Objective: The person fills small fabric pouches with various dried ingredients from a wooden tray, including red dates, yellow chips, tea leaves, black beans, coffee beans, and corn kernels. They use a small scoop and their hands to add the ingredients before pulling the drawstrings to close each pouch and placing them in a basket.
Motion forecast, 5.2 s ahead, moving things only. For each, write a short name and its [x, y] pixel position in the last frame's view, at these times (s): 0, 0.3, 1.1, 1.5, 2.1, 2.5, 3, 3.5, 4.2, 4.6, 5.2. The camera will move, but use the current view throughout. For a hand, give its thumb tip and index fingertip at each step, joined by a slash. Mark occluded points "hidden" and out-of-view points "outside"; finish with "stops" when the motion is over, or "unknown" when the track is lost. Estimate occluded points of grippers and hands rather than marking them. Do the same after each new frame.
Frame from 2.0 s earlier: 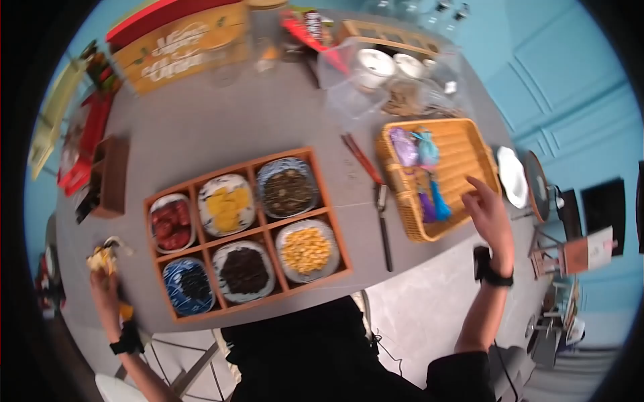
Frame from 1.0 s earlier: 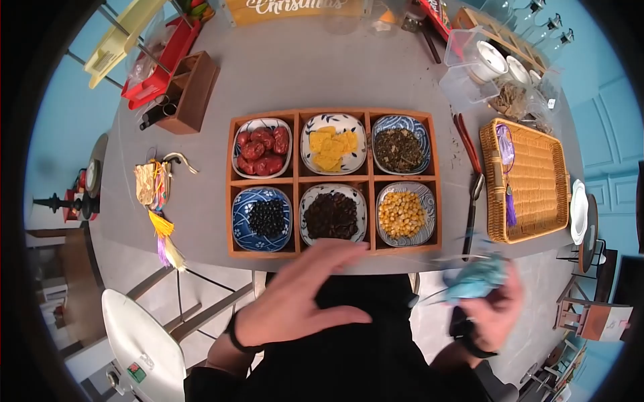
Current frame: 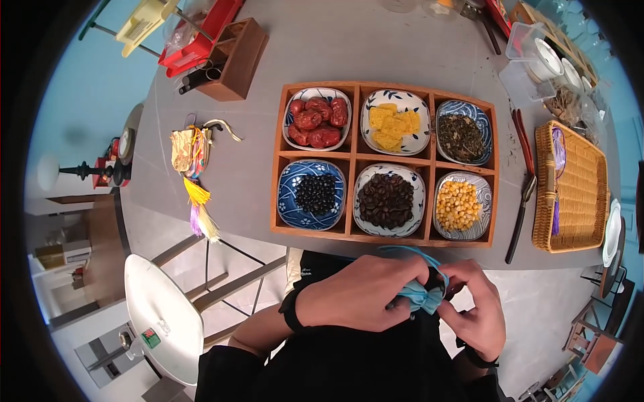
light blue drawstring pouch: [421, 296] [423, 303] [456, 267] [467, 264] [417, 279] [365, 275] [370, 215] [374, 200] [362, 201] stops
left hand: [400, 302]/[417, 282] [409, 308]/[422, 282] [432, 264]/[430, 256] [446, 276]/[449, 273] [392, 267]/[388, 264] [369, 330]/[375, 239] [381, 238]/[354, 205] [386, 219]/[358, 189] [378, 227]/[348, 194] [383, 240]/[349, 198] [371, 214]/[348, 188]
right hand: [437, 305]/[440, 273] [434, 315]/[438, 300] [457, 294]/[467, 292] [450, 299]/[466, 278] [424, 323]/[428, 306] [379, 313]/[379, 291] [390, 246]/[401, 215] [398, 256]/[413, 215] [392, 255]/[402, 218] [389, 251]/[400, 215] [388, 230]/[374, 231]

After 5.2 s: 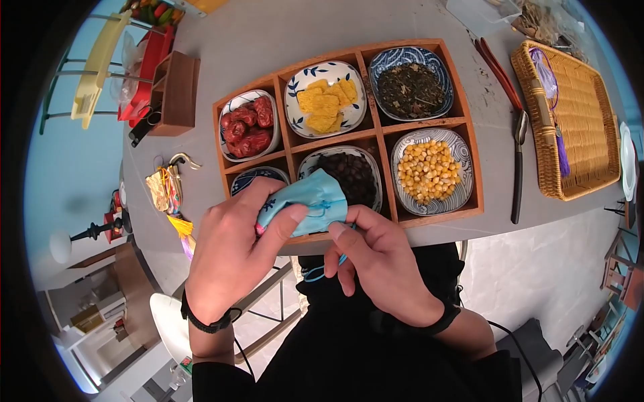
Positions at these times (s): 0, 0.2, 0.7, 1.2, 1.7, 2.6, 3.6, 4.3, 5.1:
light blue drawstring pouch: [305, 204] [306, 202] [325, 203] [329, 205] [340, 218] [343, 204] [307, 217] [173, 218] [158, 193]
left hand: [304, 216]/[279, 192] [304, 227]/[277, 184] [279, 229]/[281, 209] [276, 231]/[282, 212] [284, 240]/[292, 226] [298, 245]/[298, 227] [273, 246]/[268, 234] [127, 247]/[133, 236] [157, 225]/[148, 214]
right hand: [335, 226]/[323, 229] [340, 221]/[327, 225] [350, 215]/[334, 221] [349, 214]/[332, 220] [356, 216]/[336, 218] [353, 211]/[337, 211] [336, 257]/[356, 176] [367, 217]/[361, 187] [529, 188]/[544, 169]

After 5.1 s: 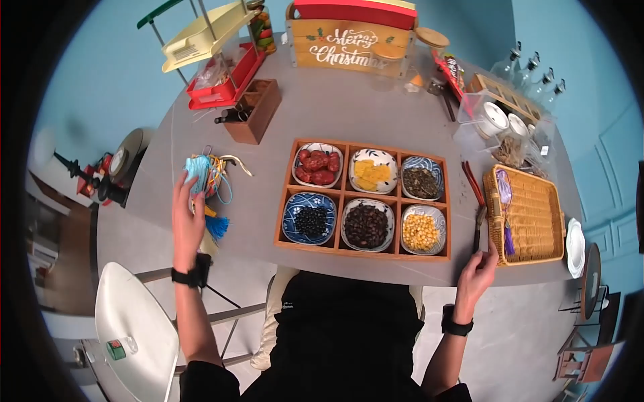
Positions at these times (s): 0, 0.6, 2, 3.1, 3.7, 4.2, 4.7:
lavender drawstring pouch: [503, 187] [503, 187] [516, 187] [356, 283] [397, 276] [387, 270] [381, 262]
left hand: [201, 192]/[199, 178] [233, 206]/[237, 228] [228, 218]/[234, 215] [352, 297]/[344, 281] [384, 294]/[387, 281] [378, 284]/[372, 274] [369, 255]/[366, 248]
right hand: [481, 252]/[492, 241] [471, 252]/[475, 243] [520, 190]/[520, 191] [362, 285]/[361, 274] [390, 295]/[406, 286] [392, 281]/[403, 275] [398, 274]/[403, 260]

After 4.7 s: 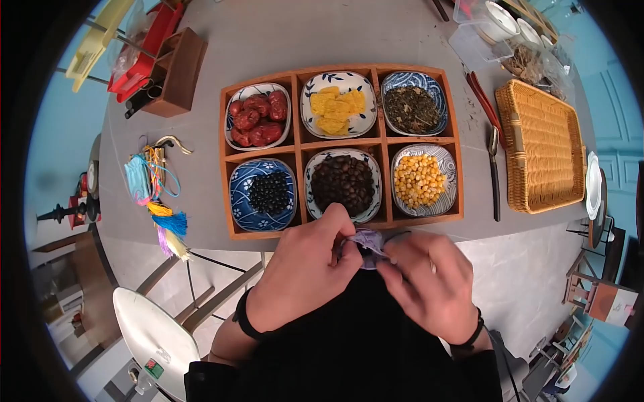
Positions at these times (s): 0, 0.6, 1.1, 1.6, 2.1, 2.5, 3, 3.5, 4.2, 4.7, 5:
lavender drawstring pouch: [367, 248] [378, 261] [368, 276] [349, 294] [308, 291] [249, 263] [235, 212] [240, 201] [234, 215] [232, 217] [223, 233]
left hand: [348, 240]/[342, 234] [352, 260]/[346, 251] [338, 317]/[350, 313] [305, 319]/[301, 316] [266, 321]/[290, 229] [252, 301]/[262, 237] [251, 232]/[225, 213] [239, 228]/[212, 192] [238, 238]/[211, 208] [226, 235]/[211, 197] [236, 258]/[218, 205]
right hand: [392, 267]/[397, 252] [404, 303]/[401, 286] [396, 317]/[398, 308] [385, 324]/[385, 319] [342, 326]/[326, 313] [286, 284]/[255, 257] [327, 291]/[312, 259] [353, 270]/[340, 246] [335, 274]/[327, 245] [326, 271]/[317, 241] [307, 271]/[288, 242]

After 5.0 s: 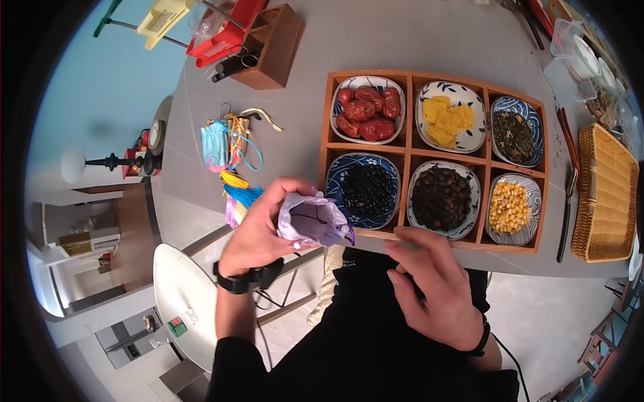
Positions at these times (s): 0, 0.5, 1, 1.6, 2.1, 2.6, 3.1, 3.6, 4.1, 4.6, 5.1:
lavender drawstring pouch: [312, 220] [322, 253] [298, 212] [272, 197] [269, 139] stops
wooden six-compartment tray with bowls: [443, 157] [443, 157] [443, 157] [443, 157] [443, 157] [448, 172] [464, 158] [473, 152] [477, 157] stops
black-handled metal spoon: [567, 215] [567, 215] [567, 215] [567, 215] [567, 215] [567, 215] [567, 215] [567, 215] [568, 213] [606, 217] [603, 173]
left hand: [321, 249]/[314, 192] [324, 283]/[332, 228] [294, 246]/[301, 221] [254, 198]/[265, 184] [298, 202]/[286, 164] [334, 201]/[320, 164] [349, 187]/[338, 149] [366, 179]/[364, 144] [370, 183]/[368, 148] [367, 182]/[366, 149] [363, 183]/[367, 152]
right hand: [395, 277]/[390, 246] [360, 276]/[334, 238] [370, 270]/[358, 220] [315, 251]/[330, 217] [565, 247]/[572, 226] [531, 258]/[545, 233] [544, 245]/[555, 221] [552, 243]/[563, 217] [565, 255]/[572, 250] [618, 269]/[621, 259] [629, 193]/[625, 181]

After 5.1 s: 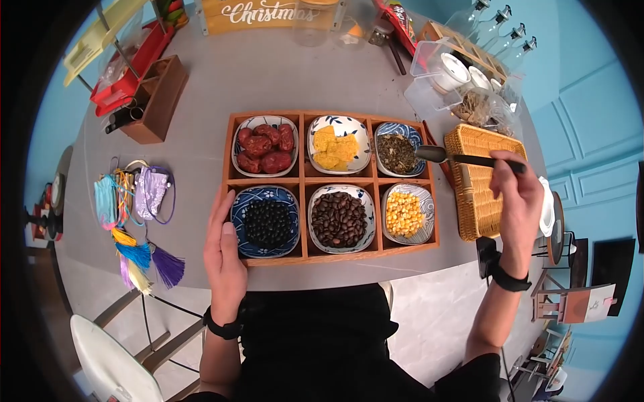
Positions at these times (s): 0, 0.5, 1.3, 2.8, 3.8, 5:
black-handled metal spoon: [468, 159] [440, 140] [442, 149] [452, 144] [434, 123] [460, 215]
right hand: [501, 162]/[493, 154] [468, 144]/[462, 137] [460, 132]/[454, 141] [460, 122]/[457, 137] [447, 114]/[443, 118] [469, 231]/[466, 225]

